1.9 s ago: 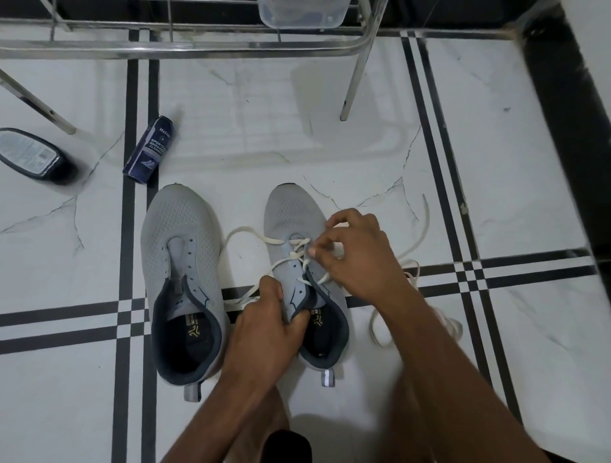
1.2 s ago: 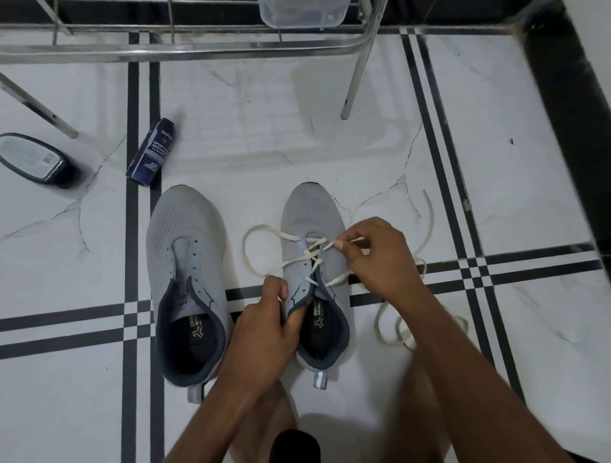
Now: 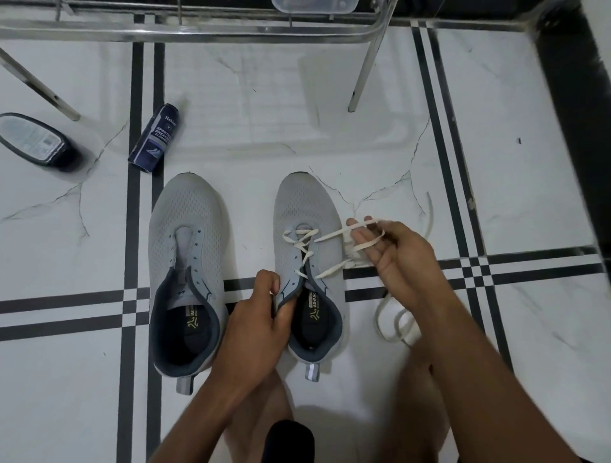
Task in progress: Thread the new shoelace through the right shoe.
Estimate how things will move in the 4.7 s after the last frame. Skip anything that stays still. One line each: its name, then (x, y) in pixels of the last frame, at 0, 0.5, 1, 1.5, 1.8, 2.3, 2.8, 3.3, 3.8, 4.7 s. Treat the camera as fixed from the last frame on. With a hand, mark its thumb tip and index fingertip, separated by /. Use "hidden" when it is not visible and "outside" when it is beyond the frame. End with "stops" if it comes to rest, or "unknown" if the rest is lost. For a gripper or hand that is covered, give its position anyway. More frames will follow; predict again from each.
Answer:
cream shoelace: (325, 242) (316, 243) (325, 244) (323, 240) (326, 241) (322, 240) (306, 241) (314, 243) (306, 238) (309, 242)
left hand: (291, 297)/(277, 297) (297, 295)/(280, 297) (303, 293)/(279, 295) (320, 258)/(326, 271) (265, 256)/(272, 276) (276, 242)/(282, 258) (293, 254)/(297, 217) (307, 296)/(300, 266) (317, 280)/(303, 287) (297, 272)/(290, 264)
right hand: (377, 227)/(368, 225) (338, 229)/(333, 234) (348, 226)/(366, 258) (342, 204)/(331, 211) (393, 214)/(394, 213) (374, 230)/(376, 239) (317, 233)/(316, 252) (313, 253)/(311, 254) (313, 247)/(313, 250) (317, 249)/(314, 255)

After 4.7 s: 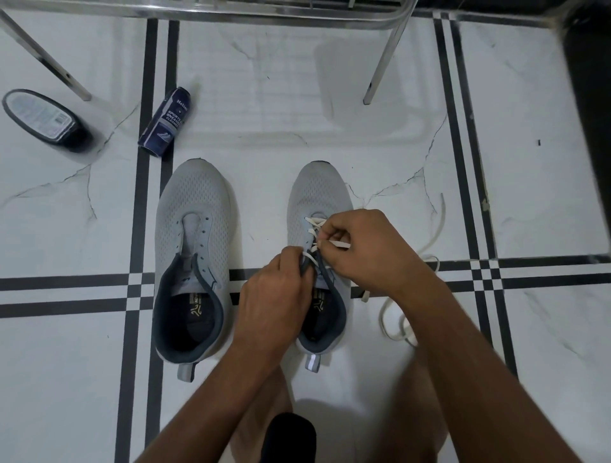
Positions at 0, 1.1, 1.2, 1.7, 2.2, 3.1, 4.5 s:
left hand: (304, 265)/(296, 256) (304, 264)/(301, 249) (302, 263)/(301, 247) (299, 254)/(304, 237) (295, 238)/(301, 242) (297, 226)/(301, 233) (302, 224)/(285, 243)
right hand: (325, 243)/(322, 248) (317, 245)/(309, 250) (318, 245)/(310, 249) (322, 244)/(318, 241) (315, 265)/(341, 243) (290, 284)/(344, 258) (295, 285)/(340, 259)

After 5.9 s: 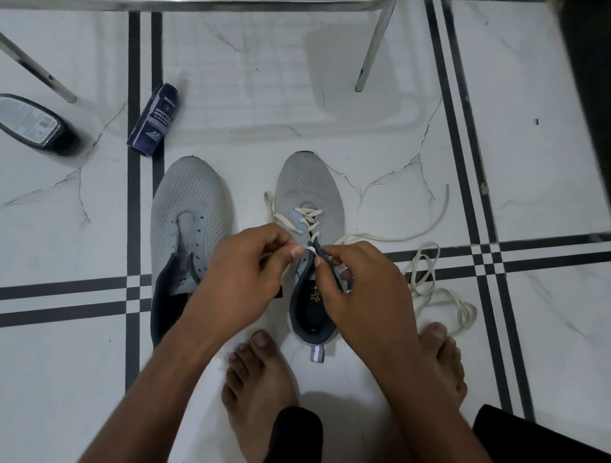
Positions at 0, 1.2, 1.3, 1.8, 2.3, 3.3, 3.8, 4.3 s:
grey sneaker with cream lace: (311, 248) (317, 240) (319, 237) (319, 238) (316, 240) stops
cream shoelace: (309, 227) (321, 223) (322, 220) (317, 217) (312, 218) (308, 223) (311, 223) (317, 227)
left hand: (295, 245)/(295, 254) (317, 236)/(317, 240) (315, 235)/(315, 241) (315, 239)/(317, 240) (312, 244)/(309, 226) (302, 273)/(281, 285) stops
right hand: (323, 260)/(323, 252) (346, 248)/(338, 249) (346, 247)/(338, 249) (335, 246)/(328, 247) (333, 239)/(326, 244) (325, 216)/(341, 239) (338, 203)/(337, 232) (357, 205)/(349, 230)

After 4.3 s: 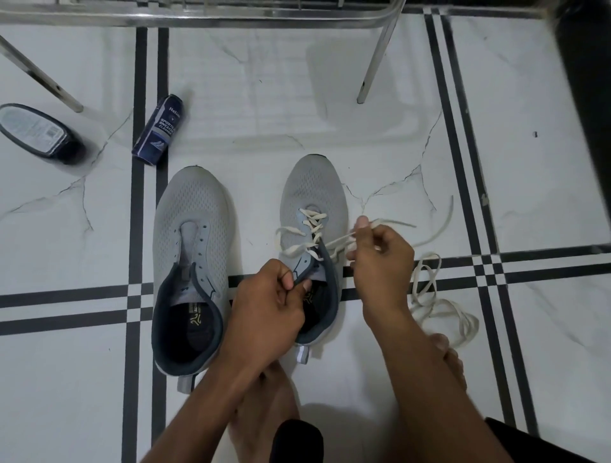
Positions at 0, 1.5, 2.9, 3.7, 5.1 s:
cream shoelace: (319, 237) (314, 232) (317, 237) (313, 232) (309, 229)
left hand: (301, 286)/(286, 296) (304, 283)/(287, 295) (337, 337)/(338, 340) (299, 273)/(297, 258) (288, 265)/(290, 259)
right hand: (359, 216)/(351, 240) (336, 230)/(327, 247) (323, 248)/(329, 276) (347, 239)/(333, 233) (314, 262)/(313, 278)

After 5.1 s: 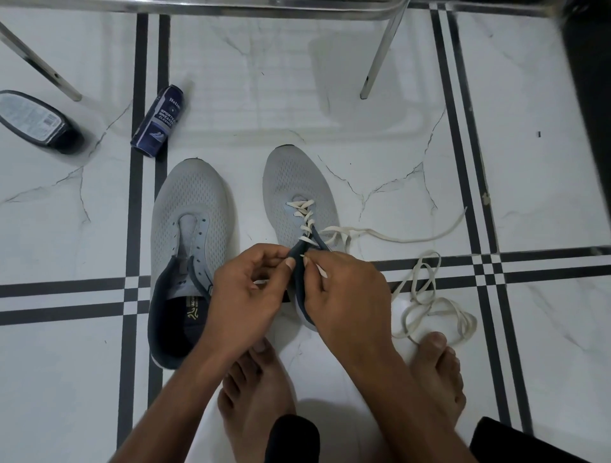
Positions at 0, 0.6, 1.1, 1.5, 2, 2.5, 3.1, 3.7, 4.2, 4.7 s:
cream shoelace: (309, 224) (310, 225) (308, 224) (309, 225) (307, 224) (305, 223) (302, 223) (302, 222) (297, 223) (295, 225)
left hand: (287, 261)/(290, 254) (284, 261)/(287, 256) (288, 263)/(292, 255) (283, 262)/(287, 256) (286, 263)/(293, 256) (283, 261)/(290, 252) (280, 262)/(282, 257) (281, 260)/(284, 255) (279, 265)/(283, 258) (276, 268)/(278, 261)
right hand: (314, 258)/(312, 274) (316, 255)/(309, 265) (312, 255)/(309, 269) (311, 254)/(304, 257) (310, 257)/(312, 277) (306, 255)/(302, 266) (311, 253)/(307, 262) (307, 254)/(310, 272) (306, 260)/(302, 265) (307, 259)/(303, 267)

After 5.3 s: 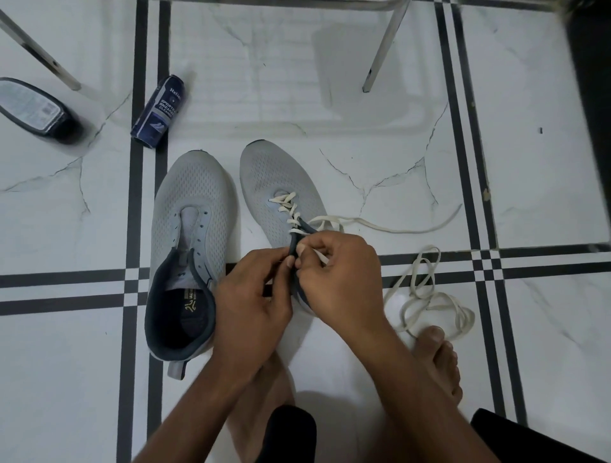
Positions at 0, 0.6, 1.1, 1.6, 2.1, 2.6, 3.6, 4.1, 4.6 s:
grey sneaker with cream lace: (292, 226) (298, 230) (294, 228) (299, 225) (302, 222) (297, 221) (305, 221) (309, 225) (308, 225)
cream shoelace: (295, 217) (301, 221) (298, 218) (302, 220) (297, 222) (294, 221) (302, 215) (308, 215) (308, 217)
left hand: (282, 262)/(289, 250) (304, 287)/(303, 260) (288, 246)/(296, 245) (256, 219)/(264, 226) (232, 189)/(246, 201) (251, 190)/(257, 207) (267, 185)/(273, 204) (287, 218)/(279, 237) (275, 213)/(267, 226)
right hand: (305, 247)/(298, 251) (317, 256)/(304, 245) (314, 250)/(301, 249) (299, 278)/(355, 243) (291, 275)/(332, 252) (288, 279)/(365, 231) (287, 274)/(341, 246) (330, 235)/(324, 230) (335, 231)/(333, 236)

